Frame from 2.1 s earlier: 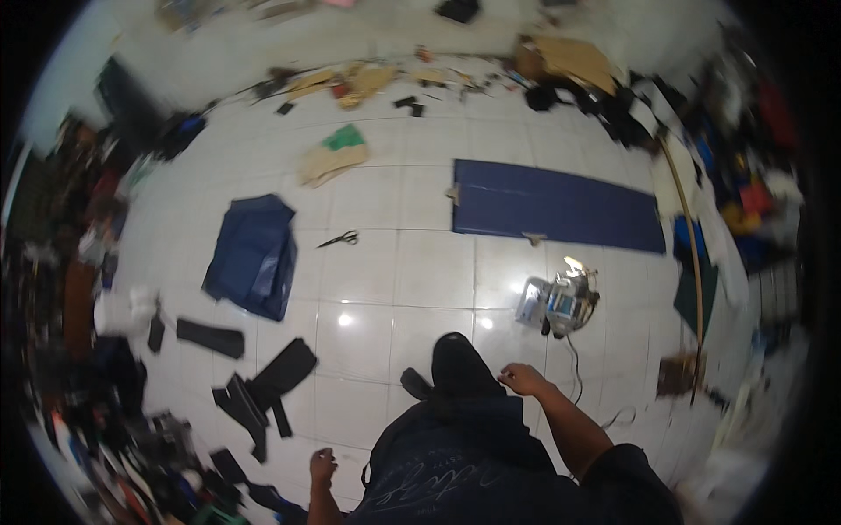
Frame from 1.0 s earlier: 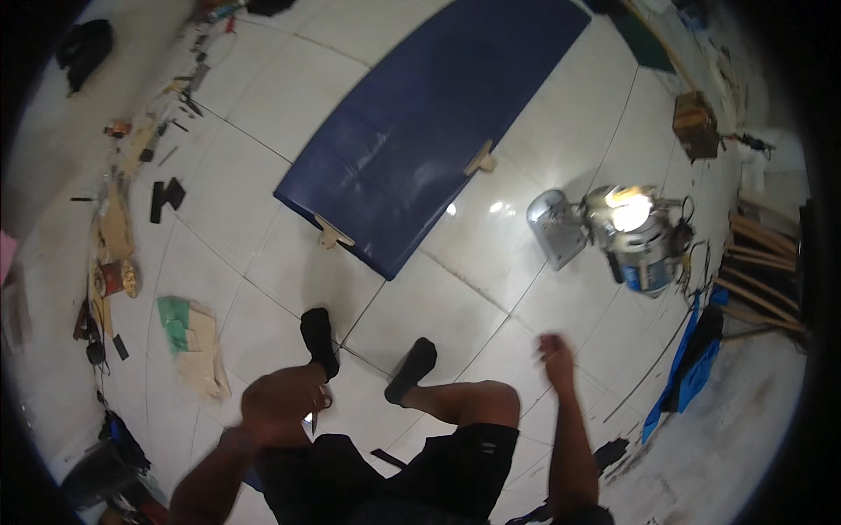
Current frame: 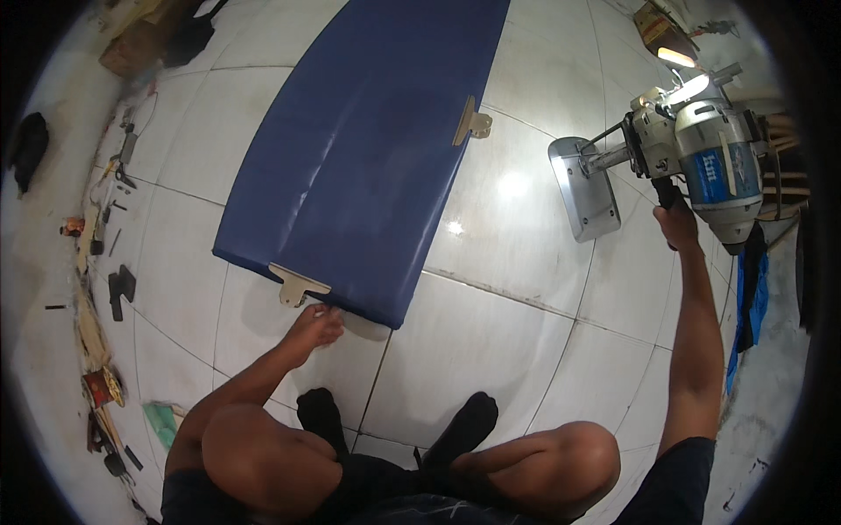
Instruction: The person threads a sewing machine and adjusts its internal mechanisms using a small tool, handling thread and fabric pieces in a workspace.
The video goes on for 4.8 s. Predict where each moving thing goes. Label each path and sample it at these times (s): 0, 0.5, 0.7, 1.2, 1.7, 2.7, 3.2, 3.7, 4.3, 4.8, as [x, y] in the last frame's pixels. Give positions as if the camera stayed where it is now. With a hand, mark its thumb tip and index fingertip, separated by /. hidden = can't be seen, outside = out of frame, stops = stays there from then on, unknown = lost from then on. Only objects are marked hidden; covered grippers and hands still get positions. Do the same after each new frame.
silver and blue fabric cutting machine: [686, 155] [680, 214] [673, 261] [618, 328] [606, 285] [608, 278] [606, 276] [597, 266] [591, 265] [589, 261]
yellow flexible LED lamp: [677, 58] [671, 77] [678, 146] [565, 339] [473, 331] [471, 230] [481, 240] [466, 199] [447, 189] [455, 196]
left hand: [334, 315]/[334, 317] [342, 298]/[341, 302] [353, 303]/[348, 305] [354, 296]/[354, 296] [351, 315]/[345, 309] [468, 277]/[434, 244] [489, 247]/[480, 208] [481, 236]/[477, 169] [469, 225]/[464, 160] [461, 226]/[474, 152]
right hand: [659, 205]/[666, 190] [643, 268]/[651, 262] [643, 313]/[653, 298] [618, 345]/[628, 327] [595, 298]/[605, 279] [581, 282]/[591, 261] [579, 279]/[590, 257] [576, 273]/[587, 251] stops

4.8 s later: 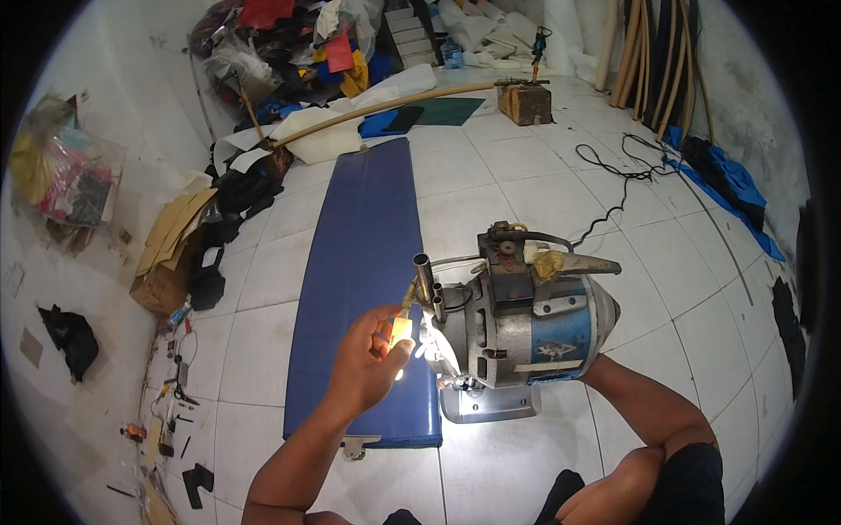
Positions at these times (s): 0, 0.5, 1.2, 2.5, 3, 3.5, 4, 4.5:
yellow flexible LED lamp: [399, 339] [403, 344] [397, 335] [401, 343] [407, 347] [408, 354] [413, 349] [400, 340]
thin rubber band: hidden hidden hidden hidden hidden hidden [410, 255] [550, 137]
left hand: [405, 349]/[396, 315] [409, 354]/[409, 319] [405, 342]/[394, 310] [402, 317]/[401, 299] [416, 312]/[416, 296] [415, 306]/[415, 300] [421, 312]/[420, 300] [421, 282]/[420, 281]
right hand: [532, 341]/[528, 322] [532, 342]/[528, 323] [534, 344]/[530, 324] [532, 344]/[526, 323] [536, 354]/[528, 334] [485, 349]/[499, 341] [463, 279]/[467, 270] [567, 178]/[572, 176]

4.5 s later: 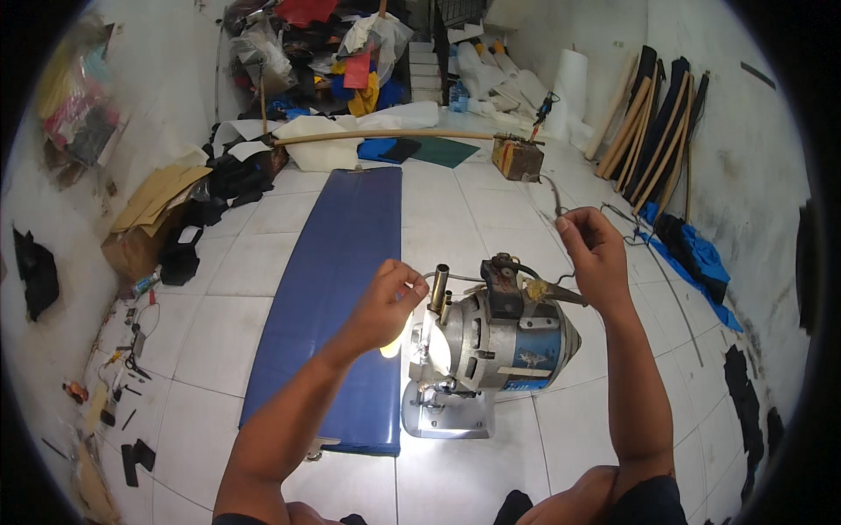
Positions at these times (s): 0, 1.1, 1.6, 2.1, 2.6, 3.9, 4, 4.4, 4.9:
yellow flexible LED lamp: [394, 339] [401, 328] [412, 358] [414, 353] [405, 347] [385, 335] [386, 336] [395, 353] [405, 366]
thin rubber band: [553, 196] [620, 318] [560, 444] [551, 448] stops
left hand: [422, 291]/[420, 291] [415, 280]/[415, 279] [422, 317]/[420, 307] [417, 321]/[428, 309] [414, 328]/[420, 302] [393, 315]/[388, 293] [393, 315]/[389, 293] [395, 332]/[398, 308] [411, 352]/[408, 326]
right hand: [557, 227]/[560, 227] [618, 338]/[616, 342] [562, 447]/[568, 449] [542, 412]/[551, 397] [429, 392]/[426, 357] [438, 450]/[426, 419] [440, 450]/[429, 419] [447, 452]/[433, 424] [446, 459]/[428, 431]

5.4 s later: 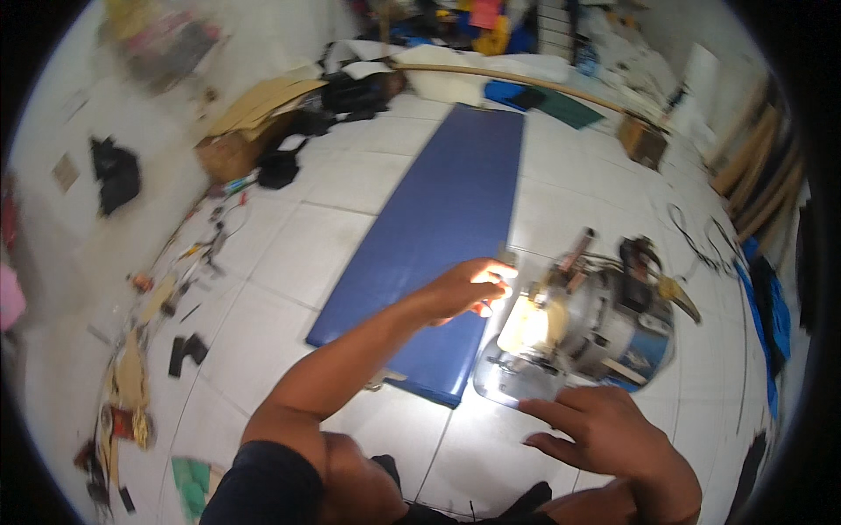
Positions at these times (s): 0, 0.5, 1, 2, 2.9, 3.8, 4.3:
thin rubber band: [596, 453] [596, 453] [588, 448] [569, 437] hidden hidden hidden
left hand: [504, 291]/[510, 276] [346, 328]/[345, 323] [296, 459]/[271, 456] [300, 465]/[271, 460] [229, 381]/[228, 380] [233, 304]/[231, 298] [231, 306]/[229, 302]
right hand: [538, 443]/[531, 406] [550, 488]/[535, 465] [515, 462]/[510, 443] [458, 435]/[446, 412] [383, 366]/[387, 352] [339, 392]/[339, 376] [313, 340]/[317, 326]

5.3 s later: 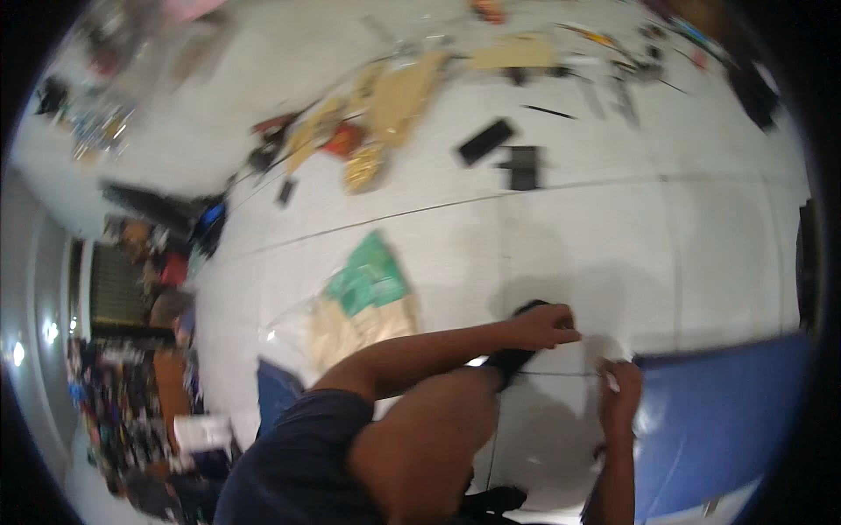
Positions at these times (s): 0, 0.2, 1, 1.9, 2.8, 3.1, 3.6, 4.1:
left hand: [580, 336]/[567, 333] [539, 338]/[534, 326] stops
right hand: [605, 376]/[605, 369] [645, 381]/[646, 374] [655, 396]/[656, 396] [631, 385]/[648, 378] [636, 387]/[646, 377] [635, 387]/[646, 377] [636, 388]/[647, 378] [646, 391]/[653, 381]

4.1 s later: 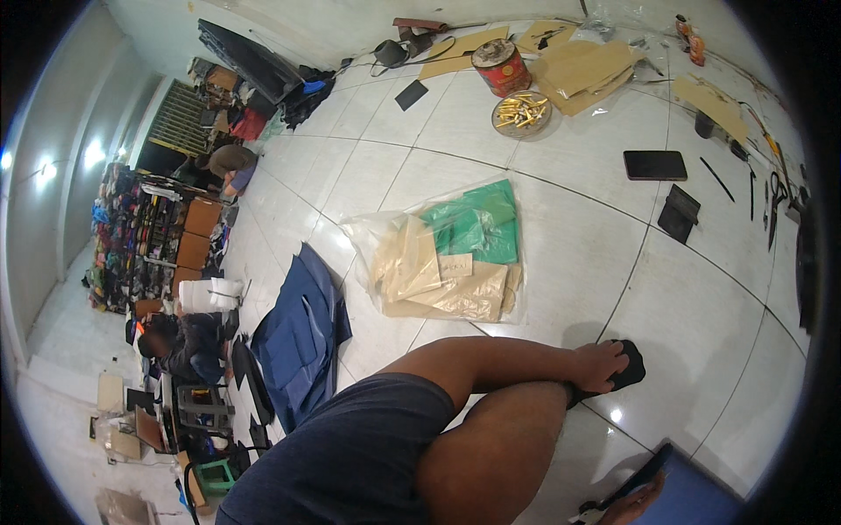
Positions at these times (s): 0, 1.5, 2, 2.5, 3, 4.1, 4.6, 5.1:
thin rubber band: hidden [655, 476] [652, 476] [664, 470] [646, 482] [639, 481] stops
left hand: [607, 387]/[617, 370] [608, 387]/[619, 366] [611, 389]/[619, 367] [609, 390]/[621, 363] [592, 392]/[597, 367] [594, 380]/[598, 356] stops
right hand: [655, 482]/[662, 476] [654, 480]/[658, 475] [652, 481]/[655, 475] [662, 478]/[663, 474] [645, 482]/[648, 479] [638, 476]/[645, 474] stops

